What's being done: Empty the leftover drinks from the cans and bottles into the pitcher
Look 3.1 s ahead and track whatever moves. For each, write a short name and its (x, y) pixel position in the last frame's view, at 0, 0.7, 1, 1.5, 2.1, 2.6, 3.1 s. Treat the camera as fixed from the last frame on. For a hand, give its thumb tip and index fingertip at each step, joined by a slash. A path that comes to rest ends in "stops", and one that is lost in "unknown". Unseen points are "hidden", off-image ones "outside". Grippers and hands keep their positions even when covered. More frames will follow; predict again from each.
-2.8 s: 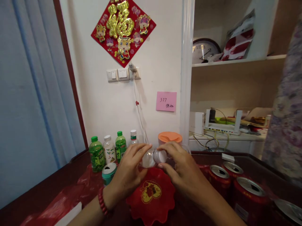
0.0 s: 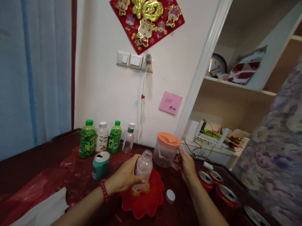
clear pitcher with orange lid: (167, 151) (173, 152) (175, 159) (171, 166) (169, 163) (169, 161) (170, 160)
right hand: (178, 146)/(176, 153) (193, 135)/(197, 145) (194, 133)/(197, 142) (184, 135)/(197, 145) (179, 134)/(191, 141) (177, 132)/(183, 136) (176, 132)/(183, 135)

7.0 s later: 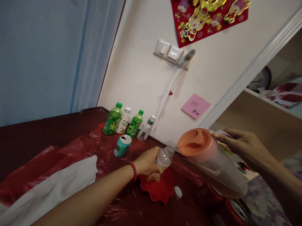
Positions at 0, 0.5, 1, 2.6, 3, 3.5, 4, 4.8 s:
clear pitcher with orange lid: hidden (211, 160) (211, 161) (223, 158) (231, 160) (224, 160) (191, 149) (190, 144)
left hand: (160, 173)/(162, 156) (159, 173)/(162, 156) (160, 173)/(162, 157) (160, 172)/(162, 156) (160, 170)/(163, 154) (162, 167)/(165, 153) stops

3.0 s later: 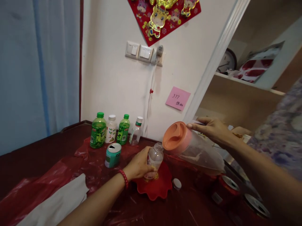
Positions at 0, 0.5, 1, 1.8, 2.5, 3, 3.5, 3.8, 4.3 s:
white bottle cap: (176, 183) (176, 183) (176, 183) (176, 183) (178, 157) (160, 145) (160, 145) (160, 145) (157, 144)
clear pitcher with orange lid: (193, 148) (195, 146) (178, 142) (176, 137) stops
right hand: (187, 124)/(197, 131) (198, 124)/(206, 135) (189, 132)/(188, 134) (184, 160)/(184, 153) (178, 161)/(175, 156) (160, 149)/(157, 143) (159, 147)/(156, 142) (154, 145)/(159, 142) (153, 142)/(155, 141)

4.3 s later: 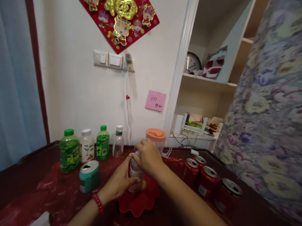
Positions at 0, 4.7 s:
clear bottle with pale pink label: (135, 174) (222, 197)
white bottle cap: (137, 153) (230, 181)
large green tea bottle: (69, 151) (135, 190)
left hand: (137, 178)/(138, 158) (131, 188)/(144, 178)
right hand: (131, 152)/(134, 151) (171, 206)/(162, 193)

